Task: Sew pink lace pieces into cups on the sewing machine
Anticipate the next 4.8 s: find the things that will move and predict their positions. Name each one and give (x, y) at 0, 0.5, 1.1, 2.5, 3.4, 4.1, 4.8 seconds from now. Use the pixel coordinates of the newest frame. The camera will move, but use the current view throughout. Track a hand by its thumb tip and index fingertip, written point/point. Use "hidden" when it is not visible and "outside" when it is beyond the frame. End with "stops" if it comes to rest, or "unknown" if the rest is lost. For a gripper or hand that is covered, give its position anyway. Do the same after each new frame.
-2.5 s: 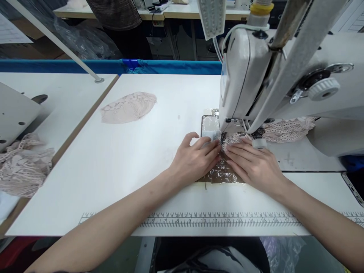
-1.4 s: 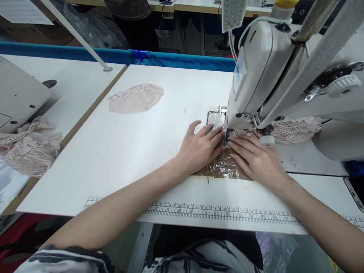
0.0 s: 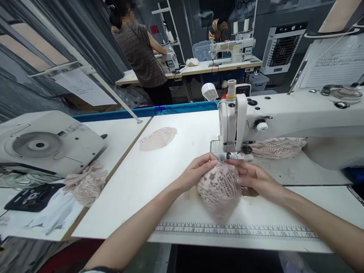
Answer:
pink lace cup: (220, 193) (172, 150) (175, 167) (168, 160) stops
pink lace cup: hidden hidden hidden (263, 148) (238, 201) (230, 202) (230, 205)
left hand: (219, 162)/(217, 169) (179, 144)/(179, 146) (185, 175)/(177, 159) (228, 181)/(232, 181) (233, 181)/(226, 178) (231, 184)/(224, 186) (232, 185)/(224, 187)
right hand: (236, 182)/(224, 160) (234, 181)/(223, 168) (233, 185)/(222, 176) (268, 145)/(264, 149) (234, 180)/(232, 176) (236, 186)/(231, 180) (235, 188)/(232, 184)

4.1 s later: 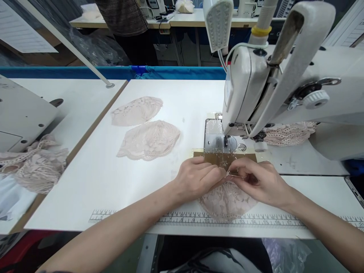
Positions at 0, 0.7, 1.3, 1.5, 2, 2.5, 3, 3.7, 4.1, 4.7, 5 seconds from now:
pink lace cup: (227, 197) (227, 200) (227, 197) (226, 200) (232, 206) (237, 191) (233, 181) (232, 176) (233, 175) (231, 166) (230, 158)
left hand: (231, 177)/(221, 178) (231, 177)/(222, 180) (225, 173)/(230, 169) (228, 175)/(236, 171) (228, 180)/(226, 184) (224, 176)/(229, 167) (226, 165)/(231, 154) (225, 162)/(230, 151) (226, 161)/(230, 151) (223, 160)/(227, 153) (219, 179)/(217, 177)
right hand: (235, 177)/(230, 170) (234, 180)/(230, 175) (238, 181)/(233, 186) (237, 186)/(235, 190) (234, 176)/(232, 178) (231, 156)/(230, 155) (236, 160)/(233, 150) (236, 157)/(234, 149) (237, 158)/(234, 147) (240, 157)/(234, 152) (244, 180)/(241, 182)

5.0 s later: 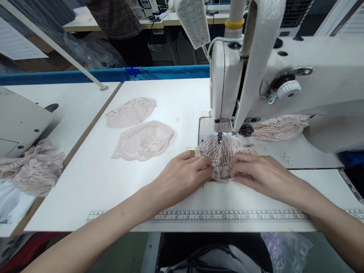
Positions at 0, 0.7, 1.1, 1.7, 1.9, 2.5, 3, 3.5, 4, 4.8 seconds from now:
pink lace cup: (222, 155) (225, 145) (223, 148) (221, 152) (220, 152) (219, 147) (220, 147) (222, 146) (224, 144) (225, 144)
left hand: (211, 176)/(210, 175) (209, 147)/(218, 148) (218, 155)/(206, 163) (213, 169)/(223, 162) (213, 169)/(223, 161) (210, 159)/(222, 152) (213, 155)/(222, 146) (212, 150)/(217, 146) (217, 148)/(220, 151) (222, 150)/(216, 149)
right hand: (237, 176)/(234, 178) (238, 147)/(231, 149) (237, 149)/(229, 149) (234, 166)/(227, 167) (234, 167)/(227, 167) (234, 159)/(226, 158) (231, 153)/(224, 148) (234, 147)/(225, 147) (235, 144)/(228, 148) (238, 143)/(230, 146)

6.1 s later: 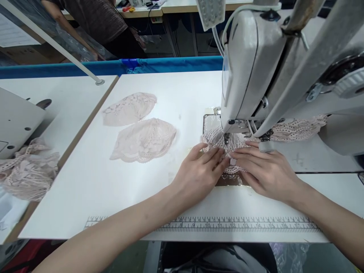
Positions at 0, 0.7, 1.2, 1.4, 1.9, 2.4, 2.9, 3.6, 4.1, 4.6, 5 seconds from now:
pink lace cup: (227, 151) (226, 146) (225, 141) (224, 140) (225, 137) (224, 136) (220, 131) (216, 129) (224, 168) (229, 169) (228, 168)
left hand: (221, 167)/(229, 159) (220, 159)/(229, 152) (219, 163)/(228, 155) (220, 161)/(228, 154) (220, 160)/(228, 154) (221, 157)/(227, 149) (221, 153)/(226, 143) (225, 157)/(218, 144) (219, 154)/(225, 150) (222, 161)/(228, 151) (218, 163)/(229, 154)
right hand: (242, 167)/(234, 164) (243, 160)/(233, 155) (244, 158)/(229, 152) (244, 157)/(230, 150) (243, 158)/(229, 151) (243, 156)/(231, 148) (245, 151)/(231, 143) (249, 151)/(233, 142) (242, 163)/(229, 163) (236, 159)/(232, 147) (234, 161)/(231, 145)

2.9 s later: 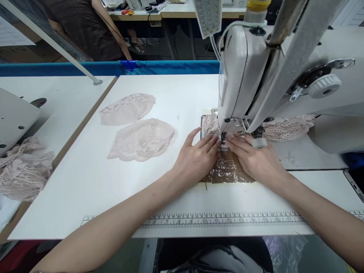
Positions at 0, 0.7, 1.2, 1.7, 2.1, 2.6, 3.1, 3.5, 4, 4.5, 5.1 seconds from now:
pink lace cup: (217, 131) (214, 129) (221, 165) (226, 167) (225, 166) (225, 163) (225, 157) (226, 156) (225, 153) (224, 154) (223, 149)
left hand: (219, 152)/(223, 143) (222, 155)/(216, 143) (217, 152)/(222, 149) (219, 160)/(225, 150) (216, 161)/(226, 153) (216, 161)/(225, 153) (227, 184)/(224, 168) (226, 169)/(224, 161) (221, 168)/(225, 156) (220, 164)/(223, 151) (219, 162)/(224, 152)
right hand: (242, 150)/(228, 143) (244, 150)/(230, 141) (238, 161)/(226, 161) (233, 157)/(229, 146) (231, 159)/(228, 145) (230, 160)/(228, 142) (235, 165)/(229, 159) (239, 164)/(227, 159) (239, 164)/(228, 165) (239, 160)/(227, 160) (239, 157)/(225, 156)

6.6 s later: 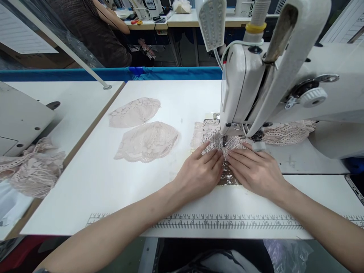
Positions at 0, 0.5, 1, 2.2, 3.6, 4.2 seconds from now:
pink lace cup: (220, 143) (215, 134) (213, 131) (206, 130) (224, 196) (225, 197)
left hand: (223, 167)/(225, 158) (221, 160)/(224, 149) (221, 158)/(223, 147) (211, 151)/(211, 146) (221, 162)/(221, 162) (223, 163)/(223, 170)
right hand: (233, 165)/(227, 159) (231, 160)/(228, 151) (231, 159)/(229, 149) (241, 155)/(231, 146) (235, 165)/(229, 156) (240, 170)/(231, 163)

